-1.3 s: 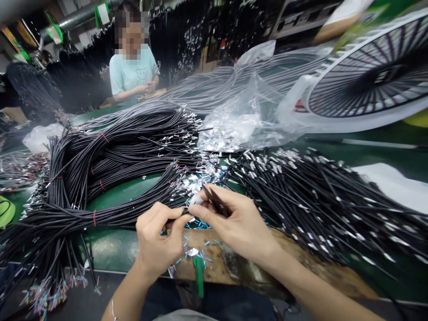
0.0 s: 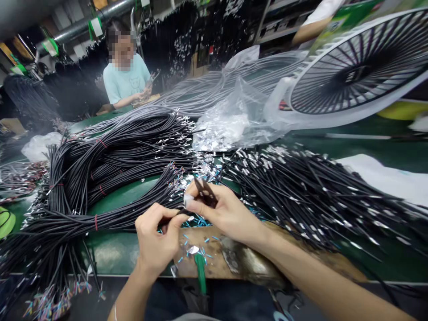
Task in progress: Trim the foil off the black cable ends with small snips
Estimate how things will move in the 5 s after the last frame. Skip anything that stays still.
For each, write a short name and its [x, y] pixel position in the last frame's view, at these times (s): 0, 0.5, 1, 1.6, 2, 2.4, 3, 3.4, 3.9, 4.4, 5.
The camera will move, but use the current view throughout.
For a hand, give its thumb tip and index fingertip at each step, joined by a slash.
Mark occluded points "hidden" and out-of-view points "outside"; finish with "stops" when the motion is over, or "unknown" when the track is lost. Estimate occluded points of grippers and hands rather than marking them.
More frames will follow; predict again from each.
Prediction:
small dark thread snips: [207, 193] [230, 187] [208, 201] [219, 198] [216, 208] [215, 205] [219, 200] [211, 213] [238, 188] [231, 192] [231, 192]
left hand: [179, 212]/[180, 221] [173, 210]/[179, 228] [179, 209]/[179, 218] [172, 208]/[178, 220] [179, 210]/[180, 217] [180, 211]/[181, 218] [172, 209]/[178, 224] [172, 203]/[177, 215] [172, 213]/[175, 211] [169, 211]/[165, 203] [177, 216]/[179, 219]
right hand: [183, 199]/[194, 208] [209, 181]/[208, 195] [182, 196]/[196, 208] [202, 186]/[206, 205] [193, 202]/[189, 207] [195, 204]/[193, 210] [191, 206]/[180, 196] [195, 207]/[180, 196] [211, 179]/[196, 178] [209, 184]/[194, 183] [210, 185]/[197, 187]

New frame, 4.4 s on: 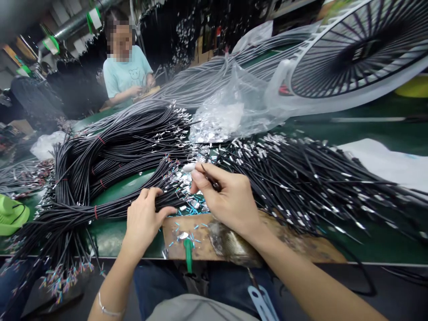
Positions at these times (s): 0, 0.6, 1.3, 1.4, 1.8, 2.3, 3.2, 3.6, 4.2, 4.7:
small dark thread snips: [211, 180] [212, 180] [199, 192] [197, 194] [203, 195] [202, 199] [200, 198] [207, 190] [186, 200] [188, 199]
black cable with foil-wrapped end: hidden [173, 201] [171, 192] [170, 193] [171, 190] [171, 195] [168, 192] [173, 199] [178, 219] [180, 220]
left hand: [162, 200]/[159, 193] [171, 205]/[173, 208] [167, 194]/[172, 194] [168, 195]/[171, 196] [168, 196]/[171, 193] [165, 195]/[174, 203] [163, 193]/[167, 198] [167, 197]/[173, 208] [175, 214]/[181, 222] [176, 214]/[181, 228]
right hand: [192, 173]/[180, 173] [193, 174]/[182, 177] [176, 188]/[176, 195] [176, 190]/[177, 197] [179, 189]/[179, 196] [180, 190]/[176, 194] [175, 192]/[168, 196] [179, 193]/[179, 193] [192, 216]/[198, 219] [195, 215]/[201, 221]

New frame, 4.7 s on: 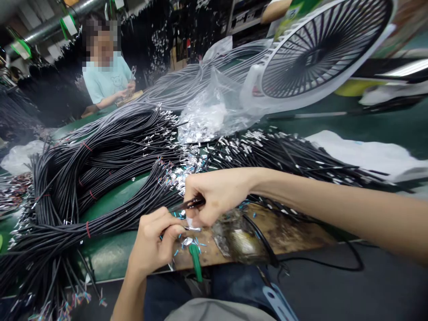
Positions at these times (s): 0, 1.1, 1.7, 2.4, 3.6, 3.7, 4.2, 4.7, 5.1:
small dark thread snips: [192, 204] [210, 197] [196, 198] [199, 204] [199, 208] [198, 208] [203, 204] [199, 200] [201, 204]
black cable with foil-wrapped end: [185, 228] [178, 209] [169, 201] [166, 211] [167, 208] [168, 210] [170, 206] [163, 204] [164, 204]
left hand: [180, 223]/[186, 237] [171, 206]/[176, 218] [162, 204]/[171, 208] [163, 210]/[167, 213] [161, 207]/[172, 220] [163, 208]/[173, 218] [166, 209]/[170, 210] [159, 207]/[165, 201] [161, 208]/[166, 202]
right hand: [201, 222]/[209, 227] [189, 206]/[200, 217] [175, 196]/[173, 205] [170, 203]/[184, 221] [178, 203]/[171, 210] [179, 203]/[172, 210] [176, 198]/[184, 212] [177, 195]/[165, 191] [177, 200]/[167, 204]

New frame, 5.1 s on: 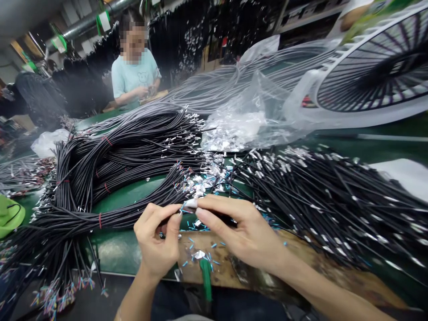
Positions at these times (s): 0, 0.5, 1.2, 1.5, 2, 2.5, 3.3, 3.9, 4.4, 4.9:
small dark thread snips: [224, 218] [226, 216] [225, 221] [219, 215] [217, 201] [239, 208] [231, 214] [240, 267] [229, 239] [235, 227]
black cable with foil-wrapped end: [181, 210] [181, 207] [178, 214] [188, 214] [188, 219] [183, 215] [186, 209] [200, 245] [195, 238] [193, 224]
left hand: [176, 213]/[183, 208] [180, 212]/[179, 205] [179, 204]/[168, 231] [185, 209]/[187, 227] [188, 215]/[188, 227] [177, 212]/[181, 226] [182, 210]/[186, 210] [211, 252]/[209, 256] [206, 243]/[194, 256] [196, 224]/[186, 235]
right hand: [196, 209]/[184, 210] [197, 206]/[186, 208] [197, 210]/[190, 216] [193, 205]/[202, 217] [191, 208]/[206, 224] [214, 193]/[211, 208] [200, 204]/[200, 213] [256, 253]/[213, 244] [222, 235]/[205, 242] [205, 219]/[202, 227]

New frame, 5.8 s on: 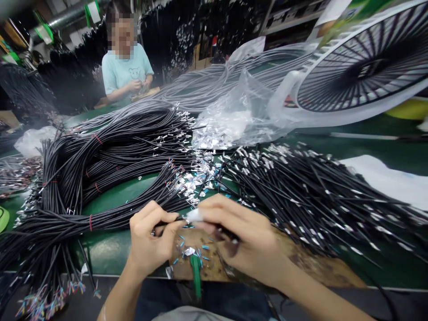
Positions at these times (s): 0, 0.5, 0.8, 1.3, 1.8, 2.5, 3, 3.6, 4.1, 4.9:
small dark thread snips: [226, 235] [224, 219] [200, 235] [222, 221] [212, 222] [219, 220] [220, 222] [220, 220] [221, 219] [204, 198]
black cable with foil-wrapped end: [181, 218] [183, 219] [188, 220] [182, 218] [192, 230] [175, 215] [176, 215] [175, 212] [174, 212] [179, 215]
left hand: [179, 218]/[179, 226] [178, 223]/[181, 234] [185, 219]/[188, 225] [181, 218]/[182, 223] [189, 229]/[190, 239] [173, 215]/[171, 221] [171, 216]/[174, 224] [172, 213]/[177, 218] [171, 212]/[179, 229] [177, 213]/[178, 219]
right hand: [206, 217]/[196, 222] [196, 209]/[195, 220] [206, 214]/[197, 222] [196, 217]/[193, 223] [210, 227]/[222, 237] [194, 211]/[179, 213] [191, 212]/[185, 224] [191, 209]/[178, 213] [192, 207]/[185, 218] [179, 204]/[188, 212]

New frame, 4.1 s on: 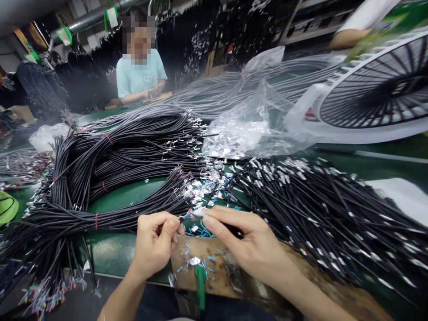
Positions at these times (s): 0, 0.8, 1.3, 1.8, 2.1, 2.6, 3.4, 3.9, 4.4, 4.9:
small dark thread snips: [233, 231] [216, 207] [228, 218] [221, 207] [237, 218] [229, 220] [233, 217] [219, 237] [235, 220] [233, 224]
black cable with foil-wrapped end: [182, 218] [187, 221] [183, 222] [189, 222] [186, 220] [188, 219] [187, 221] stops
left hand: [178, 217]/[185, 236] [185, 220]/[185, 226] [180, 219]/[182, 240] [185, 219]/[188, 233] [182, 218]/[183, 242] [186, 220]/[187, 230] [186, 222]/[184, 235] [188, 223]/[187, 235] [190, 223]/[183, 231] [189, 223]/[183, 232]
right hand: [202, 215]/[194, 226] [189, 211]/[197, 219] [208, 201]/[214, 216] [195, 214]/[200, 218] [219, 202]/[219, 216] [202, 209]/[210, 230] [210, 202]/[211, 213] [221, 217]/[207, 223] [209, 213]/[219, 233] [208, 218]/[214, 236]

